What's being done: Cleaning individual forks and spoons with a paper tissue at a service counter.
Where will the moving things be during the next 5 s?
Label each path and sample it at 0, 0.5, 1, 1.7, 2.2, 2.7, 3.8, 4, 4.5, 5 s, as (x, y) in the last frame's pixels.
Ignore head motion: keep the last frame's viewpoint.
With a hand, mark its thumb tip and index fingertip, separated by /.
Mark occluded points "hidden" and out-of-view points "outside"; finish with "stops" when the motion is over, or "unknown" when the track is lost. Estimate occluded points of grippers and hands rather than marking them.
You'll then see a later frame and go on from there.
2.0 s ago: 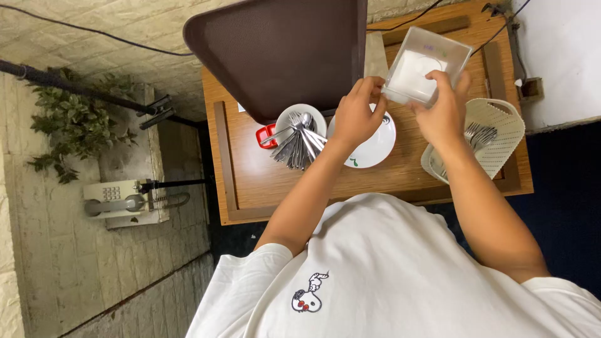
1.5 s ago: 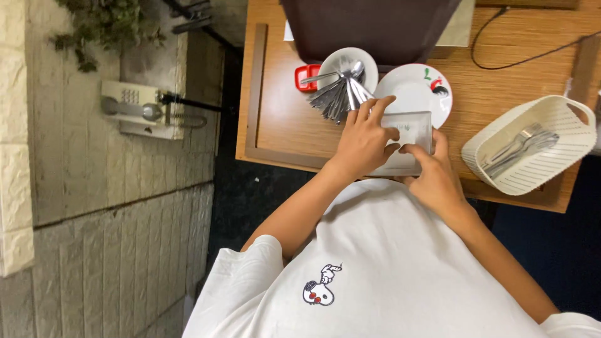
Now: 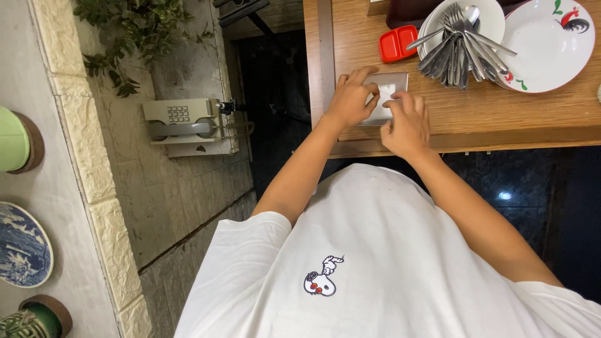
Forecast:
left hand: (377, 99)/(376, 96) (362, 112)/(362, 89) (362, 112)/(361, 89) (363, 112)/(362, 89) (363, 113)/(363, 90) (363, 113)/(363, 90) (363, 113)/(363, 91) (364, 112)/(363, 90) (358, 119)/(362, 94) (360, 116)/(362, 95)
right hand: (388, 123)/(388, 104) (375, 125)/(375, 111) (382, 120)/(383, 102) (367, 114)/(376, 111) (384, 117)/(385, 114) (371, 112)/(371, 116) (377, 115)/(377, 101) (371, 112)/(369, 113) (368, 121)/(367, 122) (374, 125)/(372, 126)

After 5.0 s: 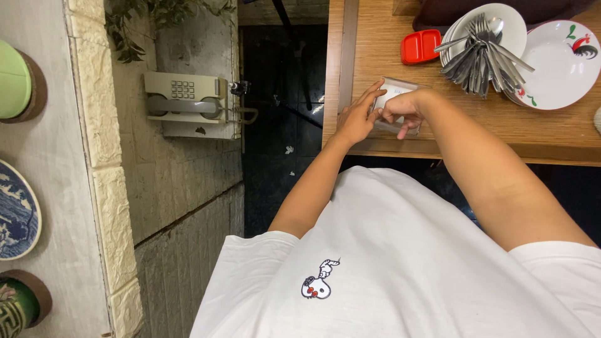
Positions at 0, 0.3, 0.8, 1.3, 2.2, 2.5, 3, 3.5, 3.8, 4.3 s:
clear plastic tissue box: (399, 103) (404, 104) (408, 101) (412, 106) (404, 107) (406, 106) (404, 106) (406, 107) (411, 106) (412, 107)
left hand: (380, 112)/(384, 91) (384, 110)/(387, 90) (388, 108)/(390, 88) (391, 112)/(395, 92) stops
right hand: (391, 124)/(385, 126) (392, 122)/(389, 114) (392, 112)/(399, 120) (400, 116)/(404, 129) (400, 108)/(402, 102) (400, 107)/(398, 95) (396, 107)/(406, 103) (404, 119)/(402, 112) (407, 126)/(405, 112) (395, 124)/(400, 122)

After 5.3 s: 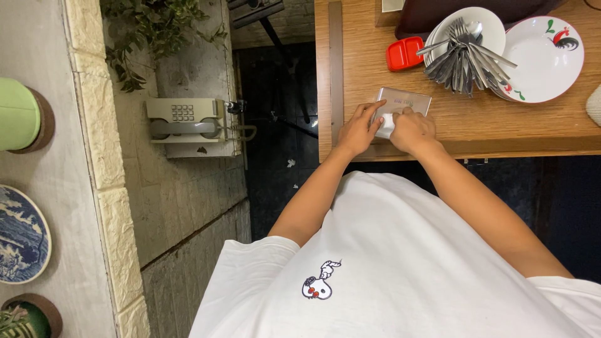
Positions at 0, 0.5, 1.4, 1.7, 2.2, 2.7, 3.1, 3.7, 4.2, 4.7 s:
white paper tissue: (386, 126) (393, 131) (397, 117) (402, 118) (392, 137) (429, 95) (461, 76) (432, 99) (469, 98) outside
left hand: (383, 119)/(385, 101) (382, 119)/(385, 100) (383, 121)/(387, 99) (380, 125)/(388, 101) (381, 121)/(394, 103) (406, 126)/(404, 107) (421, 112)/(420, 111) (419, 111)/(425, 105) (464, 127)/(464, 114) outside/(581, 55)
right hand: (396, 128)/(394, 120) (398, 123)/(396, 122) (403, 130)/(404, 117) (418, 116)/(417, 106) (387, 162)/(394, 117) (423, 104)/(422, 87) (451, 85)/(445, 79) (436, 109)/(445, 102) (476, 119)/(490, 99) outside/(588, 113)

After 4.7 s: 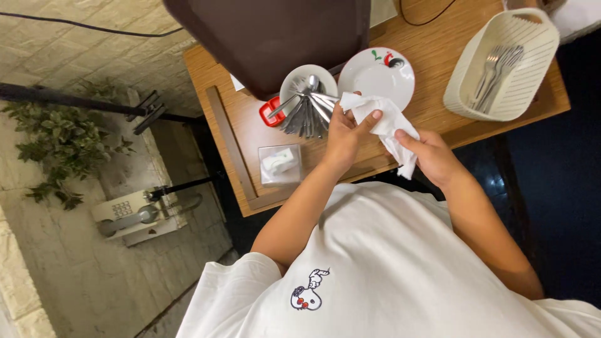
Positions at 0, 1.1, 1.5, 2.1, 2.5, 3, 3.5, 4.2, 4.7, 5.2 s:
white paper tissue: (385, 122) (471, 90) (450, 99) (420, 97) (381, 99) (373, 99) (353, 103) (365, 116) (367, 123) (345, 127)
metal fork: hidden hidden hidden (511, 56) (393, 100) (384, 131) (370, 121) (372, 111) (375, 135) (366, 147)
left hand: (377, 114)/(360, 93) (447, 88)/(448, 82) (430, 89)/(431, 83) (412, 94)/(406, 76) (386, 106)/(378, 86) (379, 113)/(374, 93) (356, 103)/(349, 93) (355, 122)/(356, 96) (362, 120)/(362, 108) (342, 127)/(337, 118)
right hand: (403, 128)/(388, 135) (498, 69)/(496, 64) (482, 81)/(495, 79) (502, 59)/(508, 59) (409, 114)/(407, 108) (392, 85)/(371, 90) (373, 125)/(379, 112) (380, 123)/(378, 114) (371, 142)/(373, 135) (377, 153)/(379, 149)

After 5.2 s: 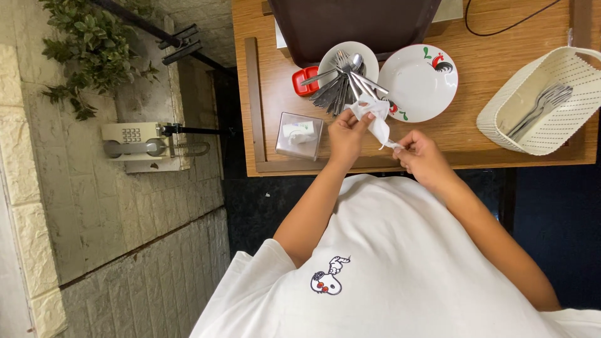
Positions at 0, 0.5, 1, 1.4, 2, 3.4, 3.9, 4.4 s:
white paper tissue: (374, 116) (385, 116) (413, 126) (458, 143) (521, 107) (445, 153) (464, 173) (504, 97)
metal fork: (388, 142) (409, 100) (418, 114) (502, 117) (540, 73) (460, 120) (518, 138) (535, 85)
left hand: (371, 115)/(369, 105) (381, 109)/(382, 97) (418, 117)/(422, 120) (468, 134)/(460, 143) (526, 94)/(526, 98) (447, 143)/(452, 143) (471, 165)/(473, 169) (498, 94)/(496, 80)
right hand: (396, 150)/(399, 147) (411, 126)/(417, 116) (441, 120)/(444, 112) (561, 91)/(554, 100) (574, 76)/(562, 80) (466, 191)/(452, 179) (544, 121)/(524, 123) (534, 94)/(527, 85)

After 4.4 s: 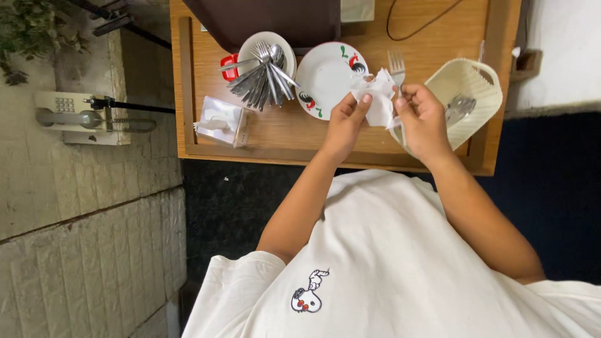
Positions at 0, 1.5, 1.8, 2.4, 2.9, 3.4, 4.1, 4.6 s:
white paper tissue: (377, 100) (335, 64) (327, 78) (364, 58) (331, 69) (335, 56) (348, 63) (313, 61)
metal fork: (400, 90) (322, 81) (316, 80) (311, 78) (318, 92) (317, 96) (310, 81) (311, 88)
left hand: (369, 96)/(375, 82) (322, 74)/(338, 78) (318, 71)/(332, 87) (315, 73)/(325, 92) (315, 95)/(327, 86) (313, 98)/(325, 90) (313, 82)/(321, 68) (317, 89)/(330, 68)
right hand: (398, 99)/(395, 90) (327, 97)/(333, 86) (328, 83)/(332, 61) (368, 61)/(373, 53) (345, 78)/(330, 63) (343, 79)/(325, 62) (351, 67)/(357, 59) (320, 68)/(312, 50)

